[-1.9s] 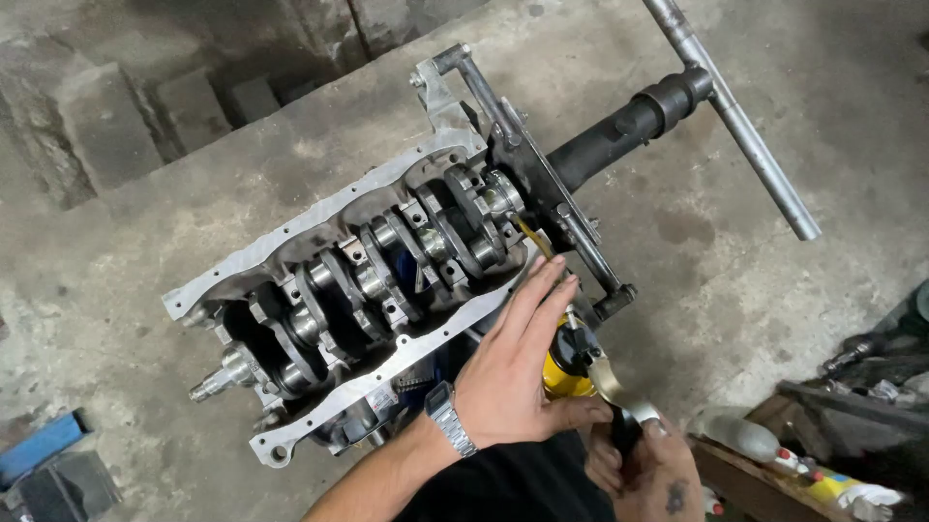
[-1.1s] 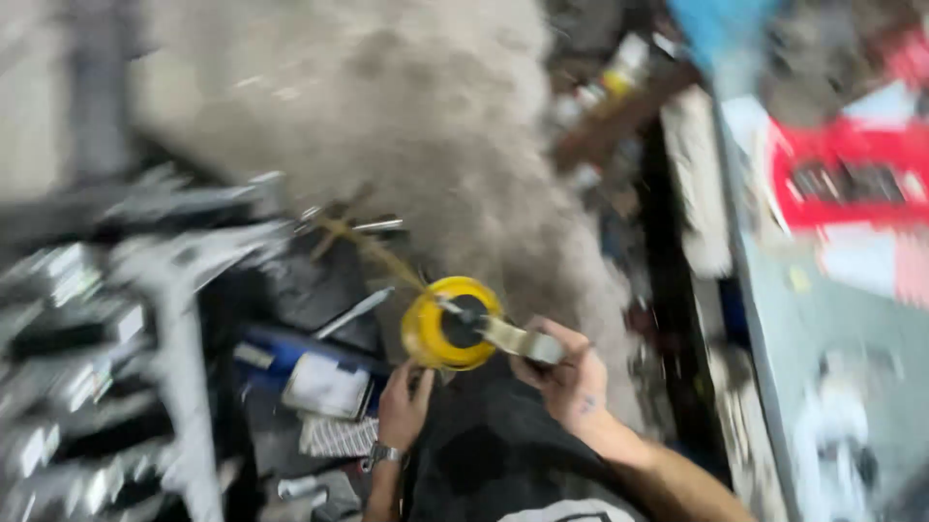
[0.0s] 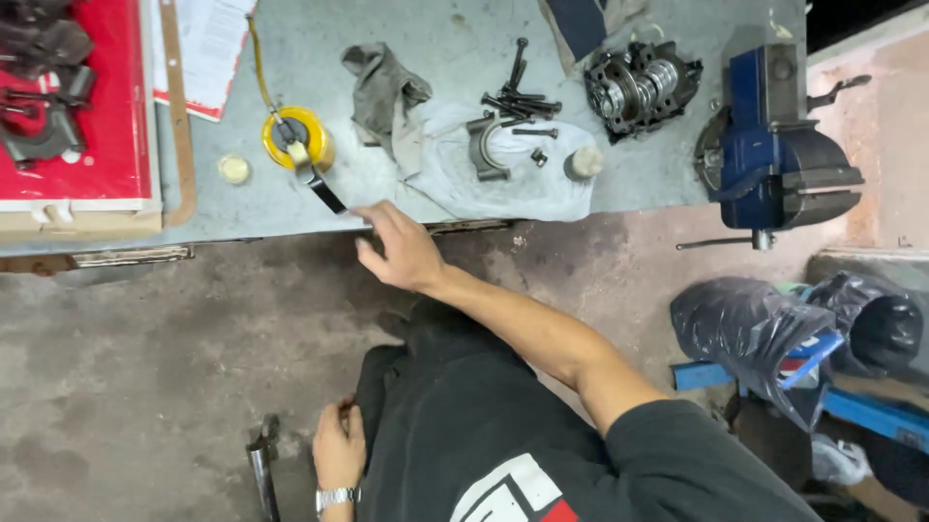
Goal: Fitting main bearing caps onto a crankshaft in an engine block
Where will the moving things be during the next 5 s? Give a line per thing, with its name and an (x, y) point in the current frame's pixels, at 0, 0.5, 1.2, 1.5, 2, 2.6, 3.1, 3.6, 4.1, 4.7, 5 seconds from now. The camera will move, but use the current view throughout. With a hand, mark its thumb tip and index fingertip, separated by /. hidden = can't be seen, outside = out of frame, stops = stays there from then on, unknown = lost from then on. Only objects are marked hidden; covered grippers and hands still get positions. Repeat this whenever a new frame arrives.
small dark grease jar: (581, 167) (581, 167) (606, 169) (593, 196) (602, 198) (600, 181) (605, 175) (593, 160) (604, 153) (589, 167) (591, 165)
round jar lid: (586, 161) (586, 161) (580, 187) (577, 197) (590, 203) (578, 197) (567, 204) (534, 185) stops
narrow main bearing cap: (483, 148) (483, 148) (483, 148) (483, 148) (483, 148) (483, 148) (483, 148) (483, 148) (493, 152) (496, 162) (508, 189)
left hand: (353, 409)/(351, 401) (427, 263)/(423, 246) (594, 180)/(603, 141) (588, 216)/(576, 177) (612, 206)/(589, 172) (588, 162)/(552, 188) (563, 184)/(584, 218) (553, 200)/(523, 175) (504, 181)/(490, 107) (515, 196)/(487, 123) (528, 228)/(486, 147)
right hand: (361, 241)/(352, 211) (548, 349)/(551, 357) (595, 182)/(608, 148) (587, 211)/(586, 170) (587, 220)/(586, 185) (599, 172)/(589, 162) (606, 167)/(603, 154) (574, 183)/(597, 141) (599, 174)/(598, 158) (591, 186)/(593, 174) (591, 192)/(603, 160)

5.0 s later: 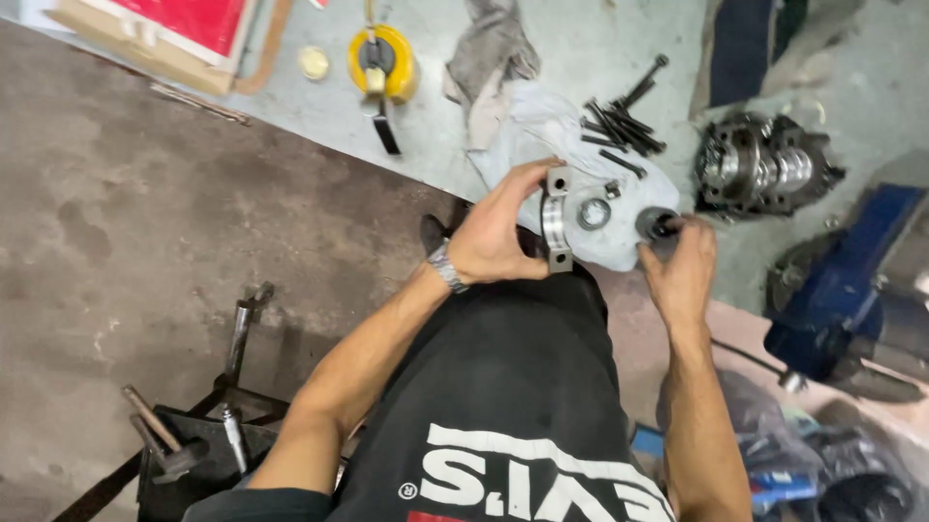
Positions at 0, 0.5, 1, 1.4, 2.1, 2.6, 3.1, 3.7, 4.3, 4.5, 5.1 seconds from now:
small dark grease jar: (656, 225) (667, 225) (667, 225) (667, 225) (683, 219) (694, 215) (663, 216) stops
narrow main bearing cap: (555, 219) (545, 262) (540, 276) (538, 280) (537, 272) (548, 278) (552, 275) (563, 270) (557, 281) (558, 284) (548, 325)
left hand: (553, 267)/(554, 166) (527, 300)/(565, 204) (517, 306)/(559, 213) (517, 322)/(548, 224) (532, 339)/(537, 222) (549, 351)/(544, 238) (551, 337)/(546, 237) (562, 330)/(562, 228) (552, 342)/(556, 240) (559, 347)/(549, 239) (554, 366)/(529, 274)
right hand: (642, 249)/(672, 225) (578, 332)/(568, 279) (587, 329)/(558, 272) (586, 363)/(540, 318) (595, 252)/(562, 248) (661, 236)/(668, 206) (644, 234)/(655, 225) (638, 256)/(675, 227) (580, 282)/(545, 276) (606, 266)/(582, 232) (628, 373)/(569, 353)

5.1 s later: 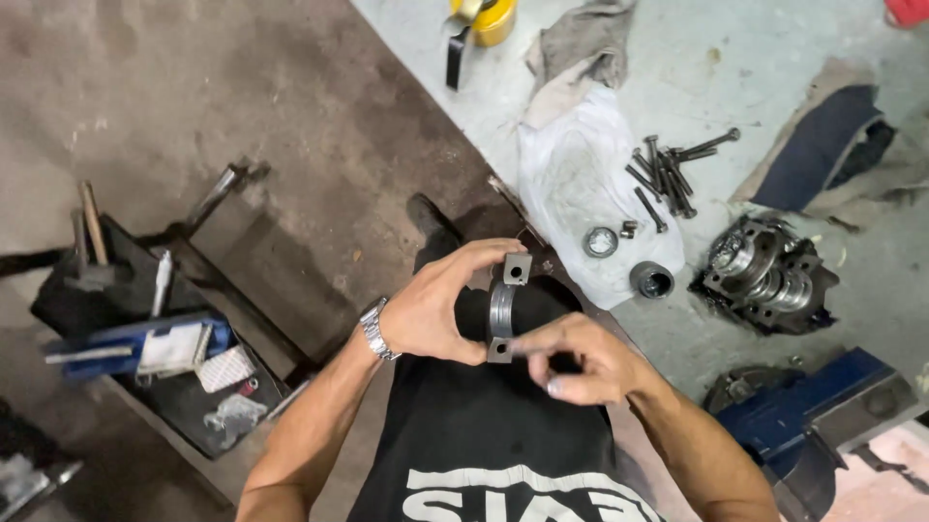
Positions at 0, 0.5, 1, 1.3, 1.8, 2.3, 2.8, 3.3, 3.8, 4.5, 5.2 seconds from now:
narrow main bearing cap: (504, 307) (312, 330) (154, 404) (93, 485) (58, 496) outside outside outside outside outside outside
left hand: (488, 349)/(511, 252) (250, 350)/(347, 290) (116, 422)/(180, 382) outside/(37, 488) outside outside outside outside outside outside outside
right hand: (551, 388)/(509, 342) (415, 351)/(405, 288) (205, 414)/(167, 388) (135, 462)/(134, 430) (72, 465)/(86, 440) outside outside outside outside outside outside

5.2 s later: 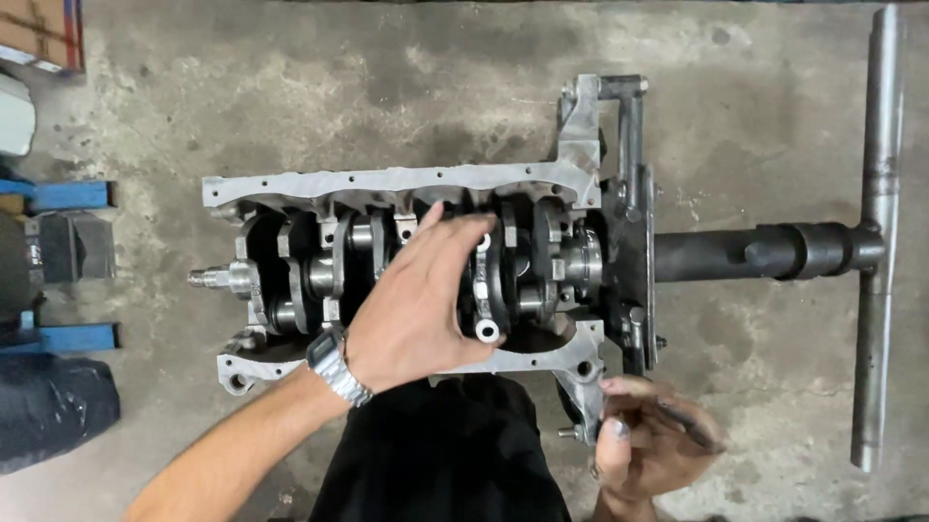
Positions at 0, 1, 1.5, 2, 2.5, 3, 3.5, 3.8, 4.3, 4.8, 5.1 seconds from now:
left hand: (508, 344)/(486, 220) (498, 332)/(495, 212) outside/(437, 521) outside outside outside outside outside outside outside outside
right hand: (622, 414)/(656, 392) outside outside outside outside outside outside outside outside outside outside

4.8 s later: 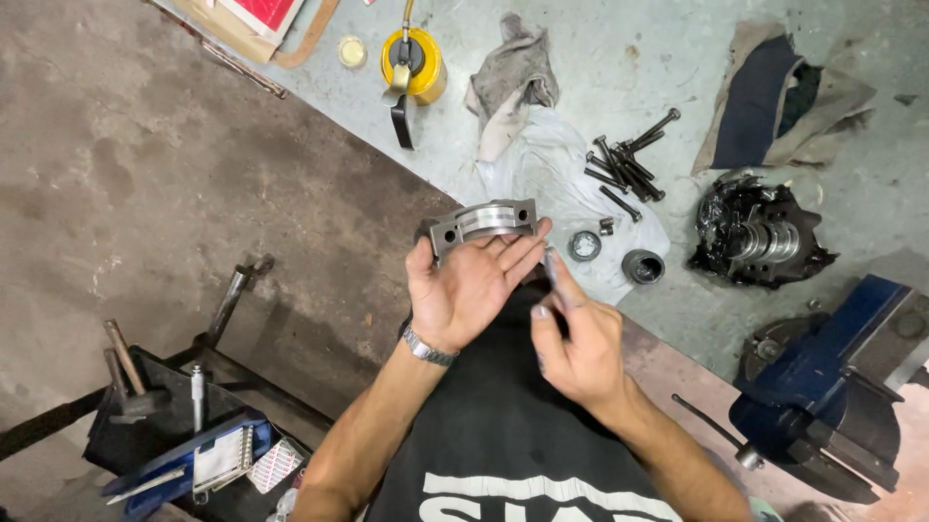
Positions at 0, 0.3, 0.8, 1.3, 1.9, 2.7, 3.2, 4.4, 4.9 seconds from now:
wide main bearing cap: (485, 225) (467, 247) (432, 292) (346, 307) (255, 346) (322, 335) (246, 382) outside outside
left hand: (414, 236)/(505, 227) (406, 298)/(480, 237) (379, 378)/(445, 248) (308, 372)/(374, 294) (250, 422)/(254, 292) (316, 433)/(316, 293) (304, 415)/(192, 349) outside outside
right hand: (540, 306)/(552, 255) (504, 289)/(494, 243) (452, 397)/(409, 313) (368, 344)/(335, 299) (342, 303)/(302, 267) (338, 411)/(303, 335) (375, 337)/(341, 333) outside outside

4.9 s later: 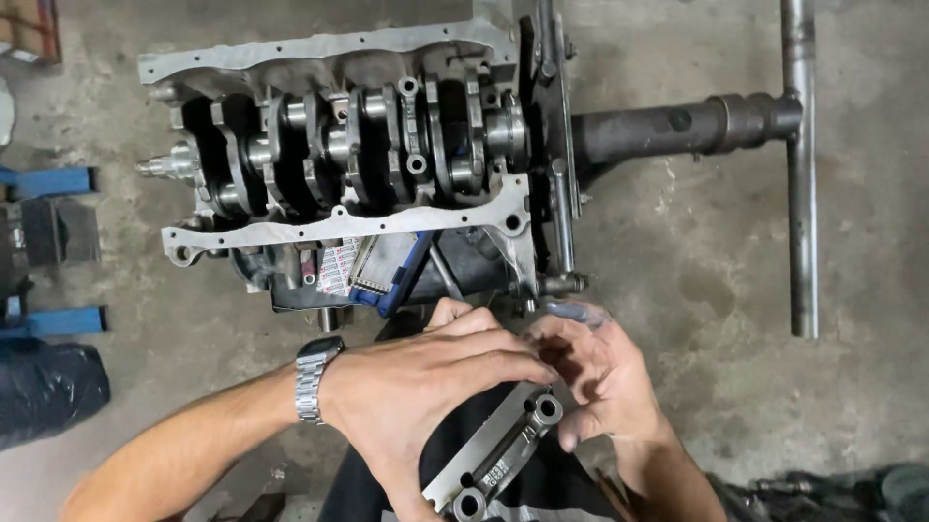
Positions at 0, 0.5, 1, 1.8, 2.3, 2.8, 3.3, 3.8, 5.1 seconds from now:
wide main bearing cap: (493, 449) (478, 330) (468, 231) (501, 126) (508, 118) (515, 118) (511, 106) (521, 118) (521, 119)
left hand: outside/(550, 376) (413, 418)/(487, 261) (419, 315)/(440, 157) (499, 209)/(488, 50) (509, 192)/(492, 44) (524, 196)/(509, 46) (512, 169)/(499, 38) (526, 192)/(518, 44) (529, 194)/(512, 45)
right hand: (568, 441)/(556, 307) (536, 331)/(558, 224) (496, 306)/(557, 307) (571, 269)/(660, 245) (584, 266)/(646, 242) (587, 268)/(638, 248) (579, 270)/(625, 243) stops

